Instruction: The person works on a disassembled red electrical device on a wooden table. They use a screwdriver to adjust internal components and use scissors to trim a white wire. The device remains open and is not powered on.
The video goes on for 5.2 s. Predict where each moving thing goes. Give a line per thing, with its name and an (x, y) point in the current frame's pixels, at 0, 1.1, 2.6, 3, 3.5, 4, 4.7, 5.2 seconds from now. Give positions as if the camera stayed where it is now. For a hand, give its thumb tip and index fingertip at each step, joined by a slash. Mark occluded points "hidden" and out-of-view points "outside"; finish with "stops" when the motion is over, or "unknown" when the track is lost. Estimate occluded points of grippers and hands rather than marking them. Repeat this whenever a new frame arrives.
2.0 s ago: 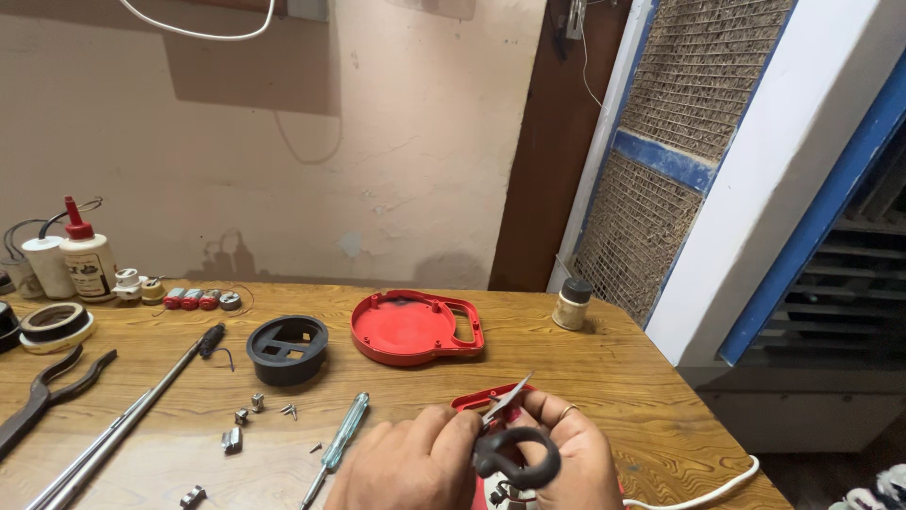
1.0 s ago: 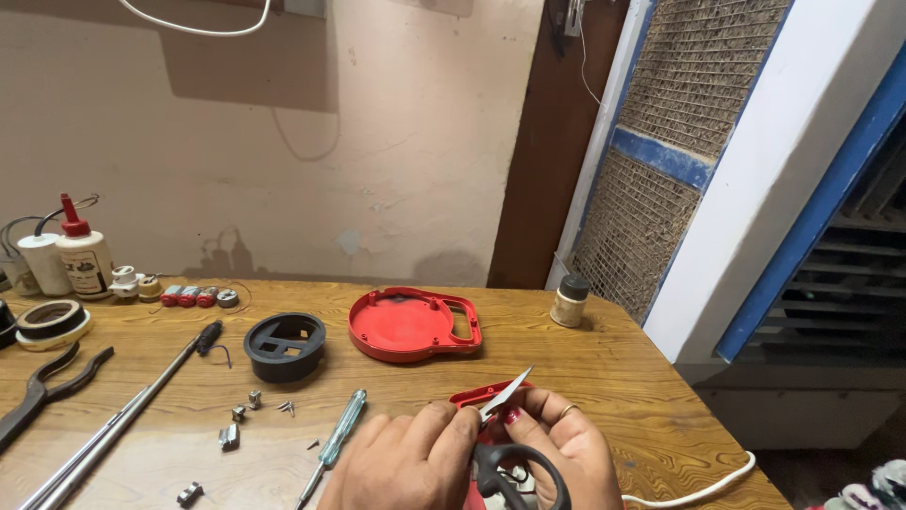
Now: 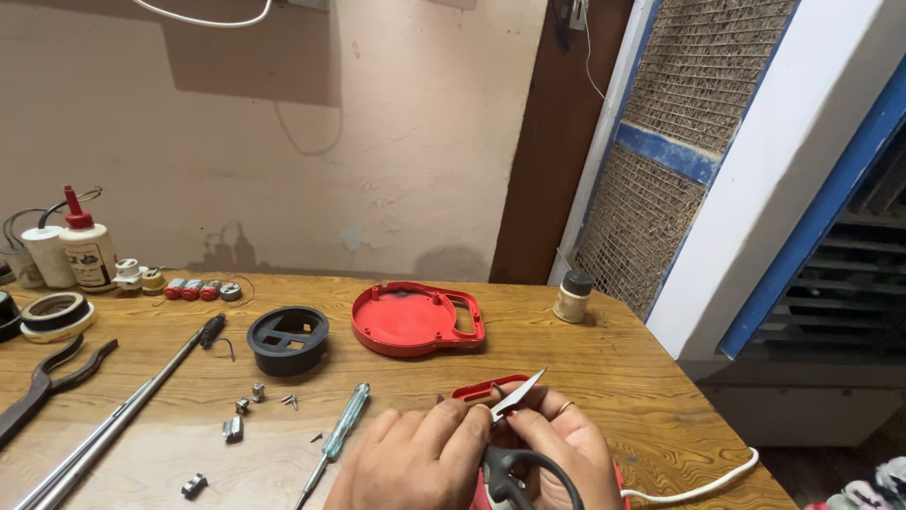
black-handled scissors: (483, 436) (471, 426) (472, 428) (425, 395) (472, 431) (457, 420) (433, 400) (467, 430)
left hand: (469, 447)/(476, 405) (458, 439)/(465, 392) (455, 439)/(467, 394) (412, 406)/(419, 369) (455, 441)/(467, 397) (437, 427)/(447, 385) (420, 410)/(430, 369) (447, 439)/(458, 399)
right hand: (519, 411)/(508, 393) (520, 412)/(502, 394) (520, 410)/(501, 392) (519, 412)/(502, 393) (514, 409)/(500, 394) (512, 407)/(499, 391) (511, 408)/(498, 401) (503, 408)/(490, 397)

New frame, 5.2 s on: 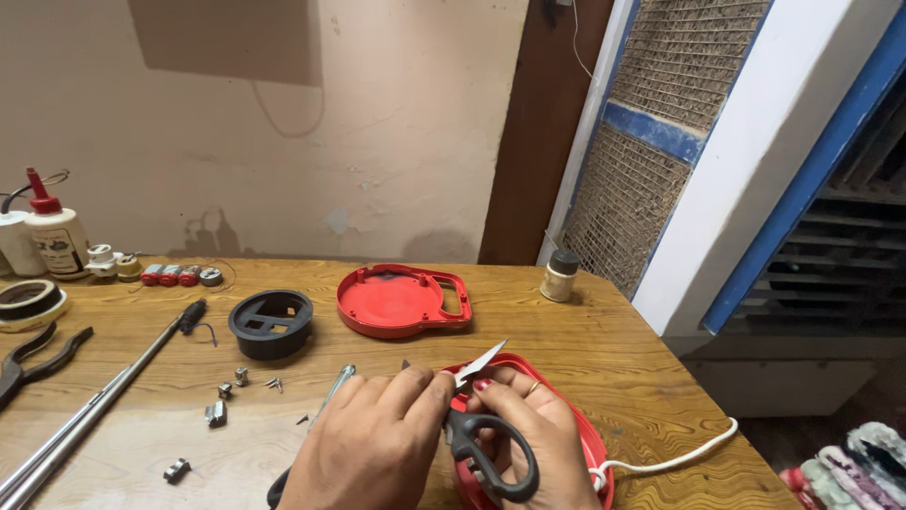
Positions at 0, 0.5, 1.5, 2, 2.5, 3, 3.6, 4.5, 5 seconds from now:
black-handled scissors: (449, 407) (432, 382) (439, 397) (445, 400) (387, 376) (384, 398) (371, 407) (322, 375) (285, 451)
left hand: (429, 416)/(440, 376) (423, 408)/(433, 359) (432, 422)/(444, 368) (423, 414)/(437, 370) (408, 385)/(402, 391) (404, 406)/(401, 415) (381, 425)/(375, 414) (339, 377)/(319, 362) (310, 475)/(280, 421)

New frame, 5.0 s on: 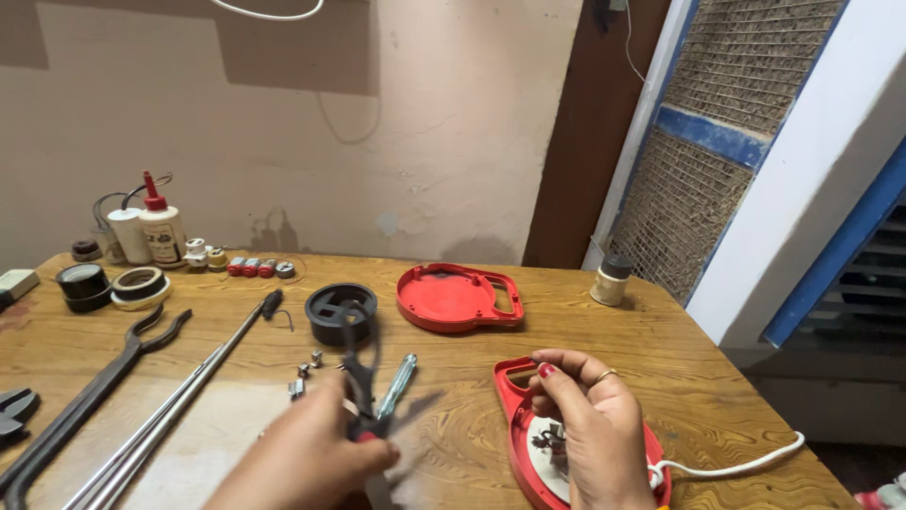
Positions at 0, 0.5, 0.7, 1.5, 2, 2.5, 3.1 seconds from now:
black-handled scissors: (368, 425) (398, 424) (388, 384) (410, 389) (401, 400) (389, 361) (381, 330)
thin black wire: (535, 364) hidden hidden hidden hidden hidden (505, 408)
left hand: (392, 447)/(362, 399) (418, 435)/(375, 404) (402, 383)/(376, 357) (405, 388)/(358, 348) (333, 391)/(304, 327) (282, 352)/(300, 343) (390, 417)/(341, 349)
right hand: (549, 372)/(541, 360) (542, 373)/(535, 357) (504, 391)/(499, 376) (454, 404)/(447, 410) (459, 397)/(450, 411) (445, 383)/(412, 375) (430, 338)/(361, 346)

